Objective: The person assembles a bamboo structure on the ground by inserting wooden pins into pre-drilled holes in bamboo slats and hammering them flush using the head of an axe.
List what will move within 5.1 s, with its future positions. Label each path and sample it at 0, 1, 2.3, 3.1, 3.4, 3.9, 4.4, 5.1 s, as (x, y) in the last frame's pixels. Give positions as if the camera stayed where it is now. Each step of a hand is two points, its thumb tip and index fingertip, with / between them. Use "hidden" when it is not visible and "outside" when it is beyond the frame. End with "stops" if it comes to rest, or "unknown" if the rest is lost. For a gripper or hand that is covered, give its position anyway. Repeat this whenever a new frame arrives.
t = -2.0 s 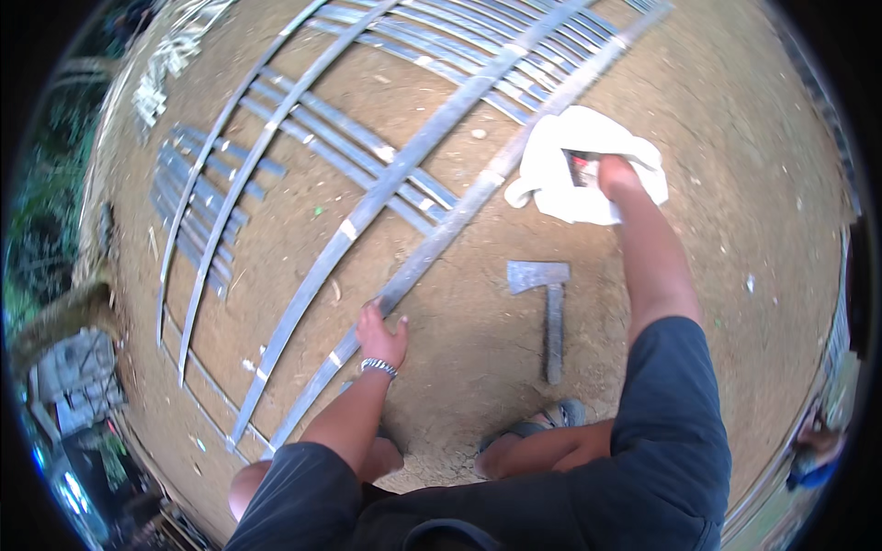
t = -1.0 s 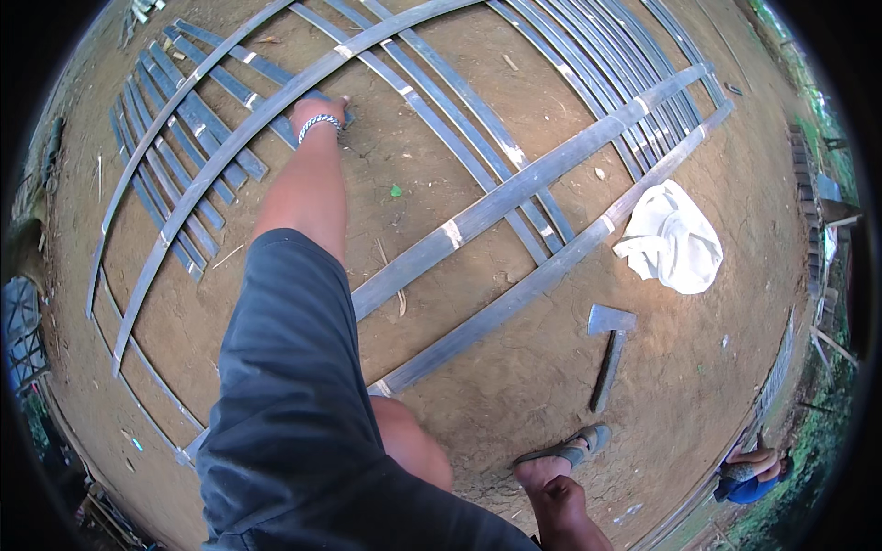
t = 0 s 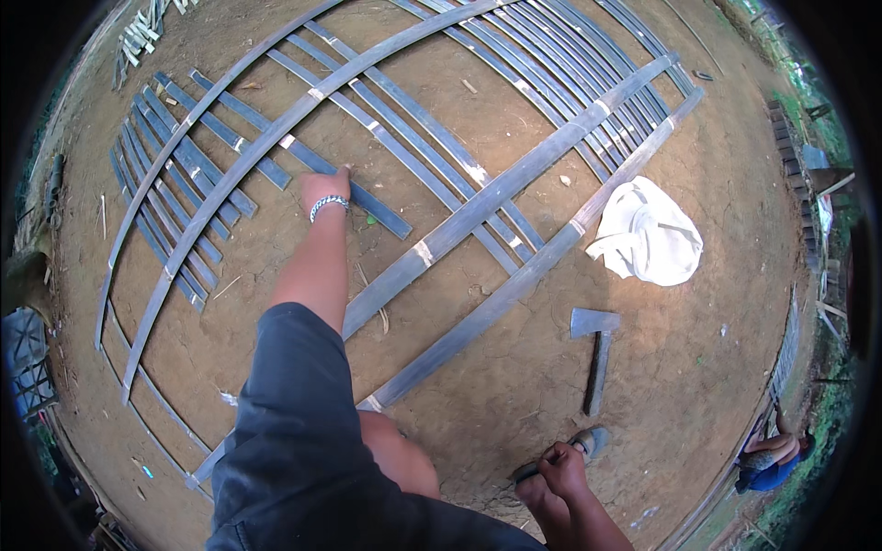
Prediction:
short bamboo slat with pale bands: (292, 145) (354, 164) (386, 171) (387, 171) (387, 173) (389, 174) (390, 174) (405, 179)
left hand: (347, 172)/(316, 181) (399, 193)/(360, 190) (436, 207)/(394, 201) (435, 208)/(397, 208) (424, 199)/(393, 205) (423, 200)/(394, 203) (424, 200)/(398, 204) (485, 287)/(485, 269)
right hand: (540, 463)/(544, 464) (527, 465)/(531, 465) (524, 462)/(526, 465) (518, 466)/(521, 465) (518, 465)/(522, 465) (517, 467)/(520, 466) (516, 465)/(520, 465) (515, 382)/(516, 384)

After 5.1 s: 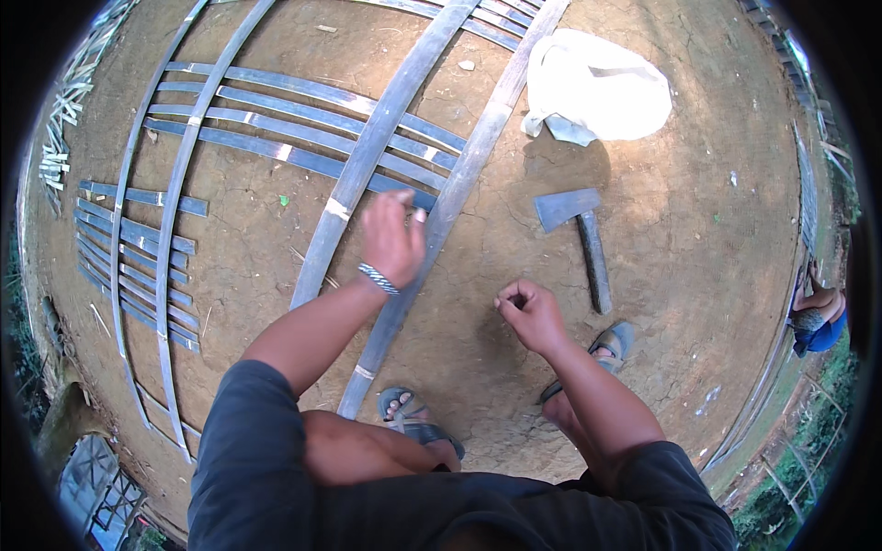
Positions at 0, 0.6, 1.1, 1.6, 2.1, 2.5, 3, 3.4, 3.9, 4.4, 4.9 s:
axe with dark handle: (587, 237) (587, 237) (587, 237) (587, 237) (587, 236) (560, 253) (508, 247) (588, 230) stops
thin wooden pin: hidden (470, 276) (450, 212) (466, 214) (466, 214) (466, 214) (466, 214) hidden hidden hidden hidden
left hand: (417, 213)/(407, 195) (418, 210)/(413, 195) (446, 217)/(440, 212) (442, 213)/(438, 212) (443, 213)/(439, 212) (446, 216)/(441, 213) (446, 212)/(443, 212) (442, 210)/(438, 210) (436, 216)/(432, 215) stops
right hand: (497, 302)/(501, 303) (472, 279)/(474, 279) (453, 218)/(451, 213) (479, 220)/(481, 204) (583, 259)/(603, 241) (550, 285)/(561, 265) (506, 282)/(515, 255) (578, 272)/(599, 241) (445, 218)/(445, 212) (615, 103)/(610, 93) (582, 86)/(582, 89)

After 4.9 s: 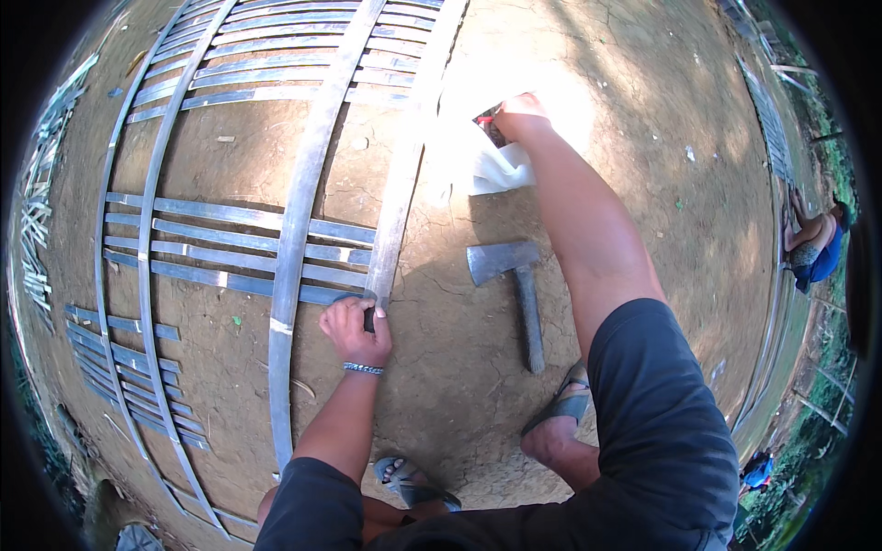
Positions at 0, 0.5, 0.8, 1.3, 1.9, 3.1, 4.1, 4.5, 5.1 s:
axe with dark handle: (522, 291) (522, 291) (522, 291) (522, 291) (522, 291) (471, 312) (413, 321) (431, 323) (408, 320)
white cloth bag: (518, 127) (530, 127) (495, 128) stops
thin wooden pin: hidden hidden (506, 202) (378, 290) (375, 294) (382, 293) (383, 295) hidden hidden
left hand: (376, 309)/(370, 304) (384, 308)/(378, 300) (379, 309)/(368, 297) (381, 309)/(367, 298) (381, 300)/(376, 301) (381, 299)/(378, 306) (382, 299)/(379, 310) (367, 306)/(364, 296) (362, 303)/(355, 292)
right hand: (502, 115)/(504, 116) (537, 121)/(541, 119) (518, 214)/(508, 200) (383, 291)/(380, 285) (384, 299)/(378, 293) (468, 351)/(477, 312) (441, 351)/(432, 308) stops

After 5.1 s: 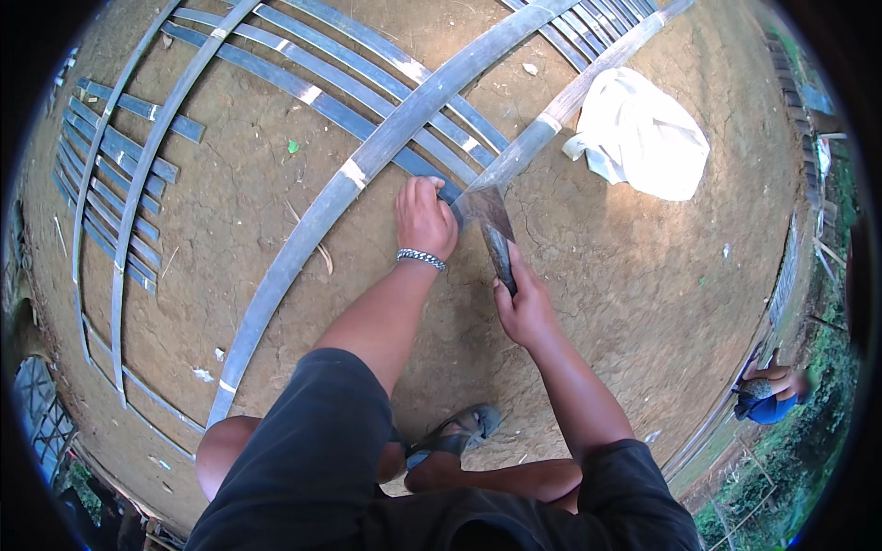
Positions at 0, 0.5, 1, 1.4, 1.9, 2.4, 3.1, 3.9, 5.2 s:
axe with dark handle: (495, 237) (502, 237) (490, 245) (499, 253) (601, 279) (599, 289) stops
short dark bamboo slat: (139, 106) (139, 106) (139, 106) (139, 106) (139, 106) (139, 106) (139, 115) (242, 149) (278, 116)
left hand: (436, 201)/(437, 186) (435, 198)/(439, 182) (434, 201)/(437, 185) (433, 197)/(438, 182) (433, 196)/(435, 181) (265, 124)/(256, 120) (225, 147)/(218, 146) (317, 176)/(271, 184) (322, 131)/(280, 135)
right hand: (501, 282)/(513, 238) (504, 280)/(518, 240) (498, 295)/(509, 250) (505, 295)/(518, 253) (583, 309)/(608, 286) (490, 247)/(514, 224) (471, 256)/(504, 229) (474, 255)/(508, 229) (468, 255)/(501, 228)

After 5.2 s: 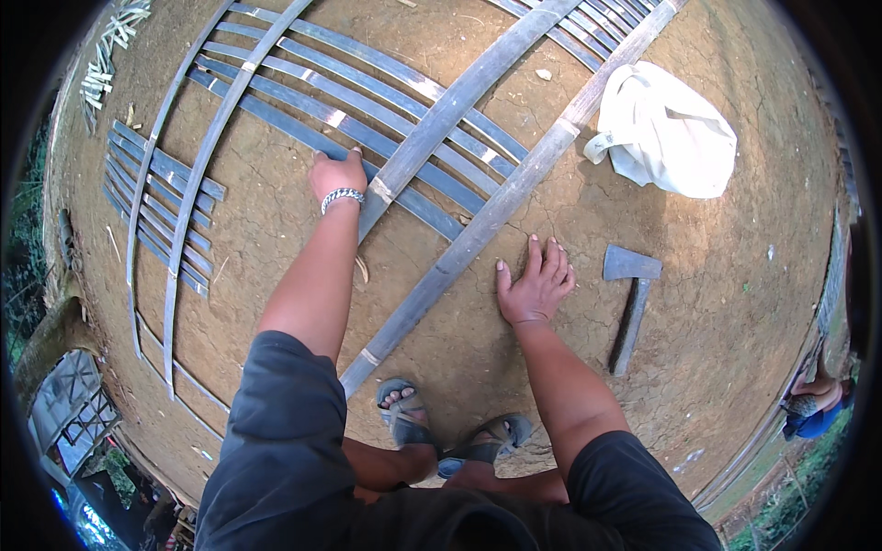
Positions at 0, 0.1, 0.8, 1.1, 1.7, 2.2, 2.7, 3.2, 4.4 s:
left hand: (357, 151)/(320, 155) (355, 149)/(319, 155) (360, 153)/(323, 161) (358, 152)/(321, 162) (357, 152)/(324, 158) (360, 149)/(320, 162) (445, 242)/(437, 220) (446, 226)/(440, 209) (445, 227)/(445, 214)

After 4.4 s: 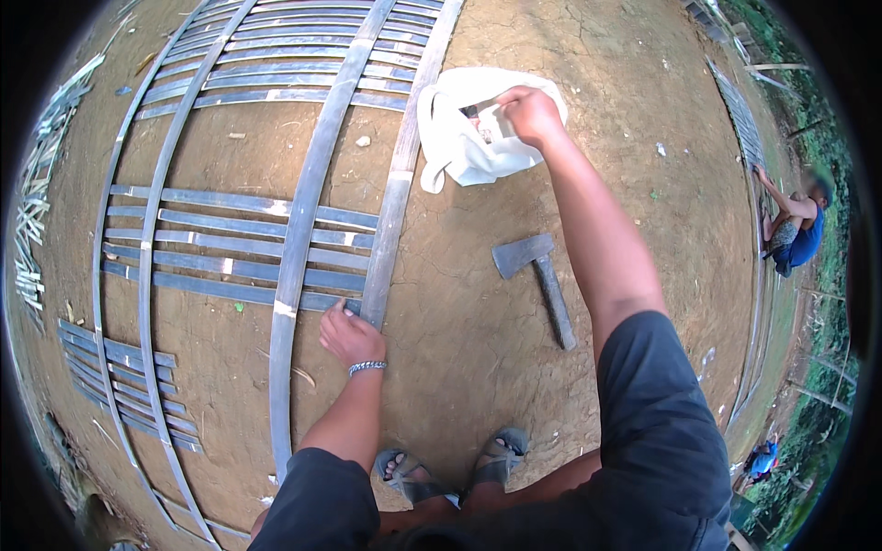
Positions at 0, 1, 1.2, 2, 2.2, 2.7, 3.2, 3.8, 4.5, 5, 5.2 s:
axe with dark handle: (543, 280) (543, 280) (543, 280) (543, 280) (543, 280) (543, 280) (543, 280) (543, 280) (544, 270) (490, 312) (434, 339)
thin wooden pin: hidden hidden hidden hidden (474, 187) (373, 308) stops
left hand: (348, 312)/(342, 302) (339, 315)/(333, 304) (342, 315)/(336, 302) (346, 312)/(338, 301) (351, 318)/(343, 307) (376, 316)/(365, 308) (371, 312)/(370, 313) stops
right hand: (509, 106)/(498, 103) (487, 139)/(489, 134) (489, 142)/(492, 139) (509, 122)/(507, 124) (475, 200)/(470, 183) (379, 308)/(376, 305) (376, 307)/(373, 304) (378, 309)/(378, 306) (547, 279)/(570, 262) (492, 332)/(494, 310) (446, 365)/(446, 330)

